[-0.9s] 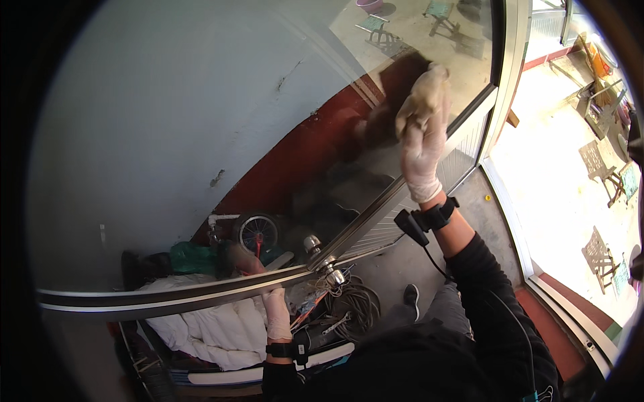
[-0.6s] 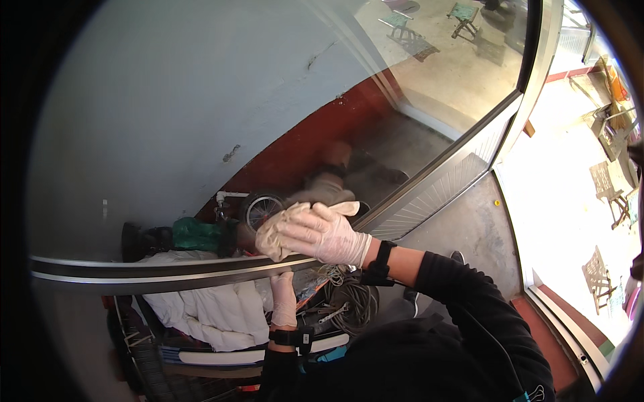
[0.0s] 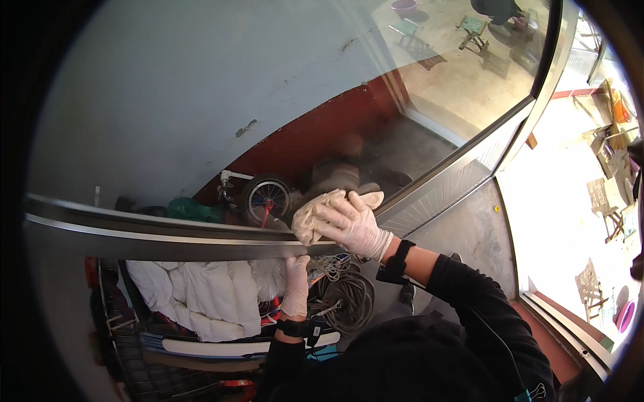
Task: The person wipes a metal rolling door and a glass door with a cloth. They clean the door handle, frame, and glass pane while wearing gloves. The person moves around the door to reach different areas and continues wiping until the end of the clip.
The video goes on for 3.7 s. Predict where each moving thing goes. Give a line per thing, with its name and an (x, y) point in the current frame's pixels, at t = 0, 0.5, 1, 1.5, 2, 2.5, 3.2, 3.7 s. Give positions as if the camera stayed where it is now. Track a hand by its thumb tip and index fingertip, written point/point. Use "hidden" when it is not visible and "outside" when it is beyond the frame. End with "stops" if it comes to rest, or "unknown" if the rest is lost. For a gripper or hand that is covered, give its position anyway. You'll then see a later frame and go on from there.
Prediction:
beige cleaning cloth: (322, 213) (277, 188) (226, 157) (139, 142) (230, 55) (170, 1) (100, 58) (60, 118)
metal-framed glass door: (327, 136) (312, 131) (317, 116) (328, 98) (325, 90) (341, 69) (323, 53) (314, 27)
left hand: (307, 258)/(298, 237) (317, 261)/(307, 237) (325, 267)/(313, 238) (322, 254)/(309, 225) (241, 233)/(225, 211) (107, 201)/(121, 177) (116, 199)/(129, 186) (120, 189)/(126, 175)
right hand: (335, 222)/(320, 209) (297, 200)/(280, 178) (245, 189)/(195, 174) (178, 179)/(138, 177) (258, 110)/(212, 84) (209, 28)/(150, 11) (149, 77)/(97, 90) (83, 100)/(50, 139)

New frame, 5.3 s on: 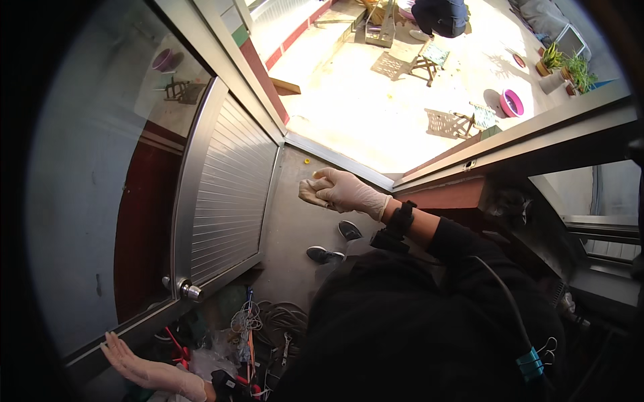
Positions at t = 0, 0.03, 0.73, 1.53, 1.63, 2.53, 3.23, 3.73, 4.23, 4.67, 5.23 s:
beige cleaning cloth: (315, 191) (331, 190) (487, 214) (542, 243) stops
metal-framed glass door: (136, 171) (137, 165) (210, 128) stops
black cable with white cloth tie: hidden hidden hidden hidden hidden hidden hidden (413, 328) (461, 343) (465, 343) (478, 321)
left hand: (121, 371)/(110, 361) (137, 339)/(131, 323) (315, 189)/(321, 186) (372, 246)/(373, 244) (394, 263)/(395, 261) (449, 312)/(447, 306) (350, 277)/(349, 277) (368, 271)/(365, 265) (451, 263)/(450, 256) (356, 252)/(352, 253) (467, 284)/(466, 281)
right hand: (306, 195)/(302, 180) (327, 195)/(324, 182) (496, 217)/(498, 204) (447, 317)/(441, 318) (412, 346)/(401, 350) (412, 349)/(399, 338) (462, 277)/(450, 291) (414, 341)/(410, 334) (453, 356)/(450, 350) (458, 353)/(452, 347) (482, 329)/(476, 317)

